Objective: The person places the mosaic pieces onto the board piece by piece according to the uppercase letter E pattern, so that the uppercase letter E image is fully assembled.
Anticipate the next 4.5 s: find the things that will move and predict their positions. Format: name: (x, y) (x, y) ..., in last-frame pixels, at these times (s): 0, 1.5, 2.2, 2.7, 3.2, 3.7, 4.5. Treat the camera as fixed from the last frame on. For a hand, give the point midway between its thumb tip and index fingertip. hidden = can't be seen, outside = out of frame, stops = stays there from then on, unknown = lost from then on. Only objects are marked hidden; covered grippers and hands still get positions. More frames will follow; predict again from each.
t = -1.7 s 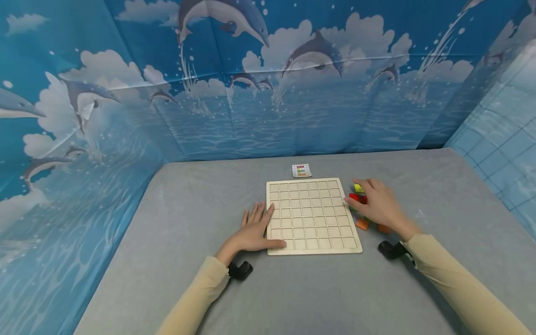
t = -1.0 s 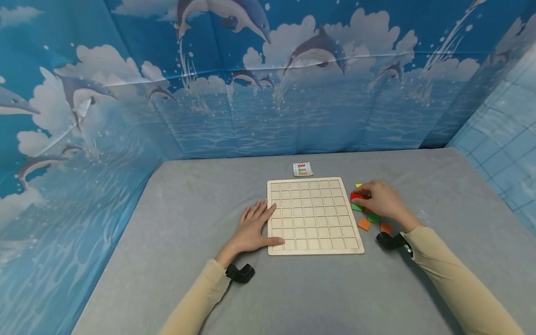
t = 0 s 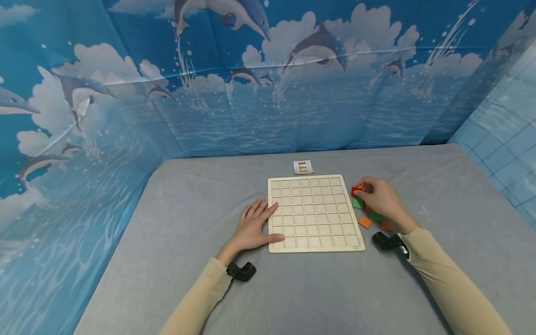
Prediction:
red square tile: (355, 191) (297, 191) stops
right hand: (363, 190) (306, 189) (306, 189) (307, 190) (323, 188) (358, 191) (377, 200)

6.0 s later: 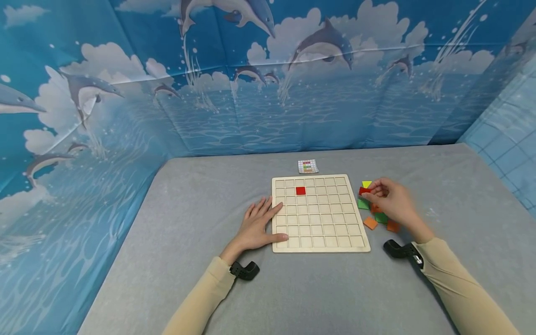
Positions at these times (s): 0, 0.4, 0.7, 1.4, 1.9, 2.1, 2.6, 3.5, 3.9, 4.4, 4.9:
red square tile: (364, 191) (334, 190) (319, 190) (311, 190) stops
right hand: (375, 193) (346, 192) (332, 190) (323, 188) (324, 188) (323, 188) (323, 189) (364, 179) (388, 181) (398, 188) (397, 190)

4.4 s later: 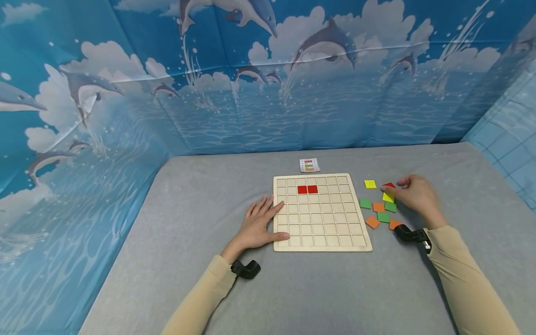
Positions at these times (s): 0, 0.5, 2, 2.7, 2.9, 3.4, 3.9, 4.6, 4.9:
red square tile: (389, 186) (390, 186) (343, 183) (325, 187) stops
right hand: (401, 189) (400, 190) (354, 183) (336, 185) (335, 184) (336, 184) (335, 185) (343, 184) (359, 178)

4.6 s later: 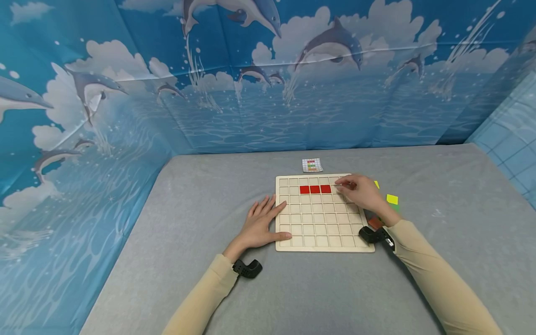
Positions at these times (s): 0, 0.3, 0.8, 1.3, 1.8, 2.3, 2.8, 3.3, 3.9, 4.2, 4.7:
yellow square tile: (376, 184) (376, 184) (376, 184) (373, 185) (372, 187) (372, 187) (356, 185) (325, 191) (307, 199) stops
right hand: (346, 186) (362, 180) (380, 180) (383, 185) (383, 188) (382, 188) (365, 185) (336, 191) (317, 198) stops

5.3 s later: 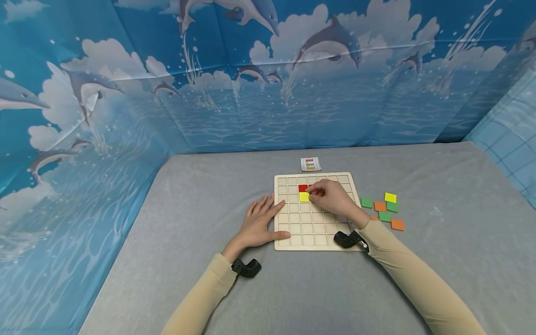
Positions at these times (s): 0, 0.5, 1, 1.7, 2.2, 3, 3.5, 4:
green square tile: (367, 203) (367, 203) (367, 202) (366, 200) (366, 201) (365, 198) (341, 199) (311, 208)
right hand: (317, 195) (318, 195) (342, 193) (371, 199) (372, 201) (372, 200) (350, 201) (322, 206)

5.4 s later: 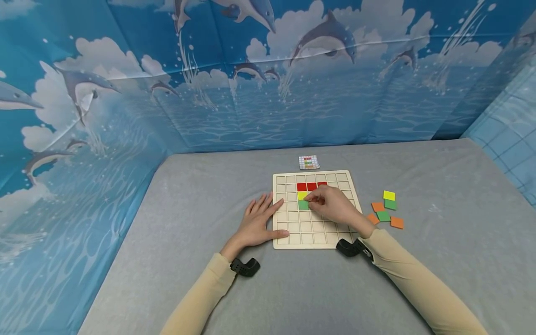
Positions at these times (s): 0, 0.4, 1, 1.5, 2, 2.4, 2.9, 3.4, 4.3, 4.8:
green square tile: (390, 204) (390, 204) (390, 204) (390, 204) (390, 204) (390, 202) (392, 205) (388, 202) (329, 200) (315, 204)
right hand: (315, 203) (315, 203) (334, 205) (374, 201) (399, 201) (401, 204) (403, 208) (400, 204) (339, 200) (325, 202)

